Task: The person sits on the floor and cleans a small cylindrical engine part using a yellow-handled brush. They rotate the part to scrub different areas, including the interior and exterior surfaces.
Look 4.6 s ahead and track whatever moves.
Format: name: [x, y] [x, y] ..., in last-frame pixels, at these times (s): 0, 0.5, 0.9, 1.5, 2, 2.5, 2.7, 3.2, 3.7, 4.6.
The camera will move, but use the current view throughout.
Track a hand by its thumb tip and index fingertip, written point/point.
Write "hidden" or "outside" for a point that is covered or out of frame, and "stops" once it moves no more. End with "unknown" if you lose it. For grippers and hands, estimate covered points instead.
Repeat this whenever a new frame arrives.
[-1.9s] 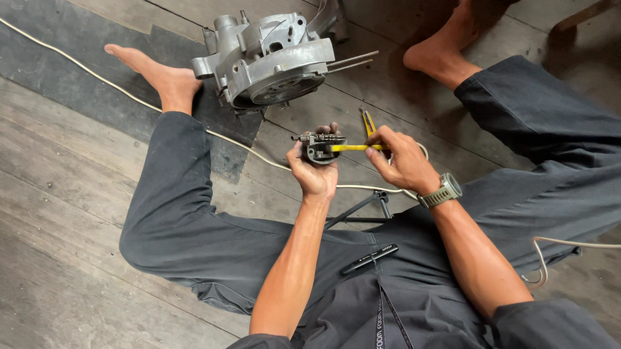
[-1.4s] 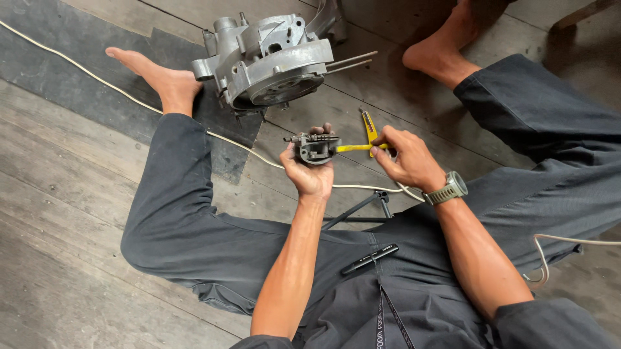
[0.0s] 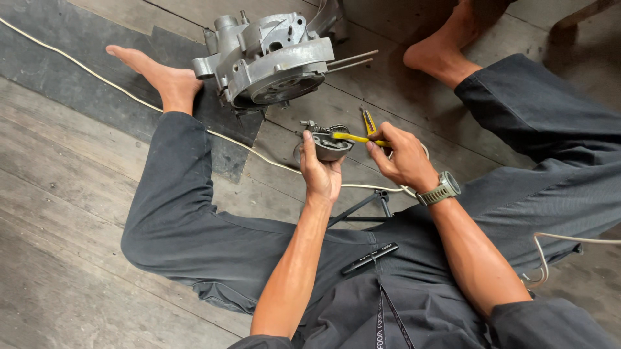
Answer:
yellow-handled wire brush: [367, 141] [372, 138] [370, 138] [370, 135] [375, 139] [378, 139] [369, 140] [376, 139] [371, 142] [383, 137]
left hand: [304, 131]/[316, 136] [303, 130]/[319, 129] [302, 131]/[318, 127] [301, 131]/[314, 126] [303, 138]/[309, 128] [312, 138]/[321, 132] [315, 138]/[323, 132] [309, 139]/[317, 133] [298, 143]/[312, 135] [303, 135]/[306, 110]
right hand: [368, 146]/[373, 140] [373, 143]/[380, 139] [372, 143]/[378, 139] [374, 140]/[377, 136] [377, 143]/[380, 140] [383, 144]/[387, 142] [373, 145]/[378, 143] [379, 143]/[383, 141] [373, 144]/[377, 143] [387, 139]/[387, 132]

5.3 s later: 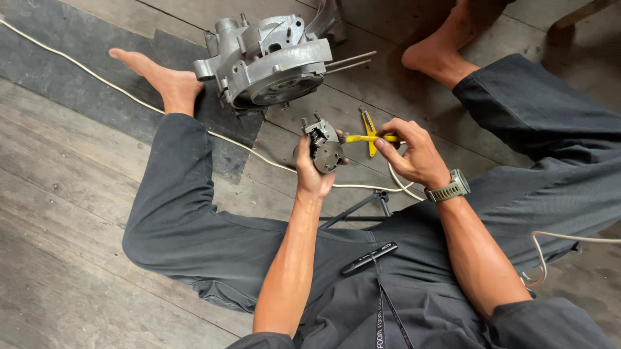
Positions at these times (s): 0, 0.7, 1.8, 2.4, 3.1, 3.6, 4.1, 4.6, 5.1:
small rounded metal engine part: [323, 147] [334, 148] [352, 160] [362, 147] [360, 139] [360, 139] [358, 138] [361, 139] [341, 138]
yellow-handled wire brush: [376, 139] [367, 147] [376, 121] [398, 114] [400, 112] [400, 109] [397, 108] [396, 108] [387, 110]
left hand: [302, 133]/[325, 125] [318, 134]/[328, 133] [319, 129]/[354, 146] [376, 165]/[356, 122] [373, 150]/[351, 124] [357, 147]/[348, 127] [356, 146]/[342, 134] [339, 138]/[346, 128] [331, 134]/[325, 130]
right hand: [377, 139]/[378, 135] [364, 150]/[372, 145] [366, 135]/[360, 120] [381, 121]/[378, 117] [381, 121]/[382, 118] [387, 113]/[380, 113] [386, 114]/[380, 114] [386, 114]/[377, 114] [396, 115]/[392, 106]

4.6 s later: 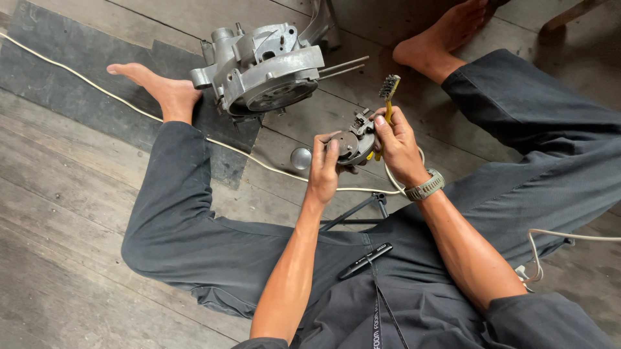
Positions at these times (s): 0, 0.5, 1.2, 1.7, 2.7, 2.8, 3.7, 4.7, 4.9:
small rounded metal engine part: [355, 142] [335, 142] [324, 140] [319, 138] [319, 138] [320, 139] [321, 140] [315, 138] [314, 138]
yellow-handled wire brush: [388, 111] [379, 113] [357, 142] [354, 144] [354, 145] [353, 147] [357, 164] [372, 148] [385, 131]
left hand: [333, 142]/[340, 133] [325, 139]/[320, 135] [321, 141]/[307, 124] [317, 140]/[301, 116] [314, 140]/[297, 118] [314, 138]/[301, 118] [307, 132]/[301, 117] [303, 131]/[302, 115] [302, 129]/[302, 114]
right hand: [378, 117]/[370, 118] [388, 118]/[384, 110] [359, 148]/[362, 145] [357, 151]/[360, 150] [357, 151]/[355, 144] [355, 151]/[354, 147] [351, 162]/[357, 163] [371, 137]/[371, 134] [385, 123]/[386, 117]

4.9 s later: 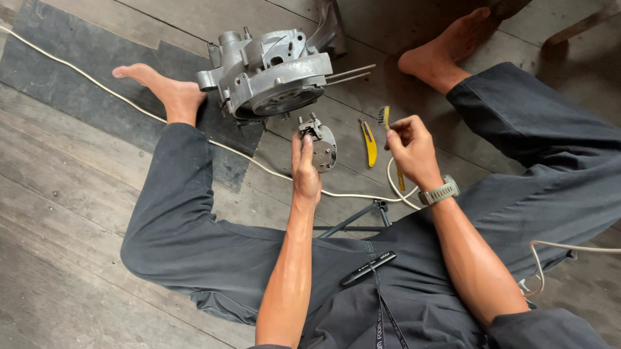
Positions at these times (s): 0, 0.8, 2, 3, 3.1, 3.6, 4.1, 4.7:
small rounded metal engine part: [320, 145] [321, 156] [327, 161] stops
yellow-handled wire brush: [390, 140] [374, 148] [373, 159] [374, 157] [378, 154] [365, 170] [378, 153] [365, 170]
left hand: [309, 136]/[309, 121] [294, 137]/[327, 138] [318, 142]/[336, 141] [318, 149]/[333, 148] [320, 149]/[334, 149] [320, 148]/[334, 146] [319, 152]/[335, 150] [318, 148]/[328, 149]
right hand: [390, 132]/[392, 126] [368, 151]/[365, 145] [361, 166]/[359, 162] [361, 164]/[361, 160] [365, 158]/[364, 156] [350, 180]/[353, 182] [363, 156]/[368, 159] [347, 176]/[352, 181]

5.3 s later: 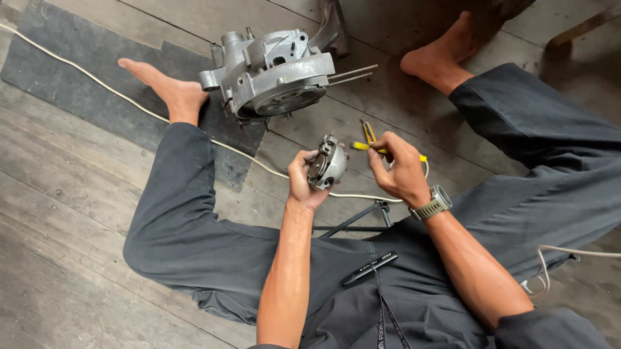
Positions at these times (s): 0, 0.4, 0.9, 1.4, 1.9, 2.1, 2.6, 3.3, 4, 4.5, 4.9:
yellow-handled wire brush: [384, 151] [387, 150] [374, 164] [375, 154] [359, 158] [359, 159] [375, 151] [366, 166] stops
left hand: [319, 147]/[330, 150] [319, 147]/[332, 148] [317, 150]/[322, 136] [308, 139]/[327, 134] [311, 140]/[312, 137] [308, 145]/[308, 137] [306, 140]/[332, 138] [305, 139]/[337, 141] stops
right hand: [373, 150]/[374, 150] [375, 148]/[376, 148] [356, 171]/[358, 170] [364, 155]/[364, 153] [335, 185]/[342, 150] [335, 183]/[341, 151] [372, 148]/[368, 135] [350, 171]/[357, 171] [345, 175]/[352, 176] [347, 176]/[352, 176] [350, 170]/[356, 171]

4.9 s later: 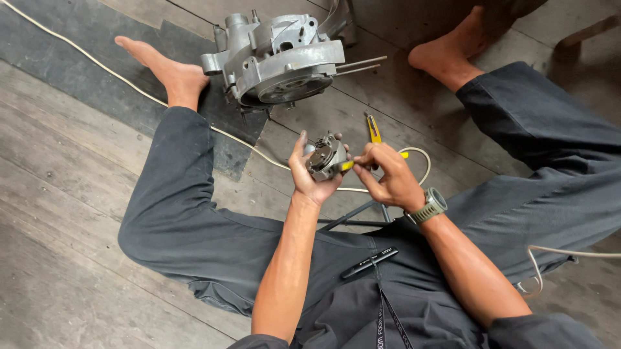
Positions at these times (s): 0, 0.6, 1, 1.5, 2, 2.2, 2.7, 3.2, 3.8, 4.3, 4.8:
small rounded metal engine part: [326, 158] [326, 156] [328, 156] [331, 154] [327, 150] [331, 150] [332, 150] [334, 148] [334, 152] [333, 154] [348, 156]
yellow-handled wire brush: [371, 161] [376, 155] [374, 158] [372, 162] [379, 153] [373, 160] [374, 159] [385, 152] [375, 160] [394, 143] [389, 142]
left hand: [305, 133]/[339, 137] [302, 131]/[330, 132] [315, 132]/[334, 135] [316, 132]/[337, 133] [304, 131]/[333, 130] [314, 132]/[340, 131] [319, 137]/[340, 124] [322, 143]/[332, 120] [319, 134]/[335, 127] [317, 135]/[337, 130] [342, 147]/[349, 135]
right hand: [355, 164]/[360, 165] [361, 157]/[366, 157] [359, 161]/[364, 161] [354, 165]/[360, 166] [363, 154]/[367, 154] [352, 163]/[359, 167] [356, 160]/[360, 164] [369, 150]/[373, 151] [355, 165]/[361, 169] [375, 142]/[378, 142] [376, 144]/[381, 140]

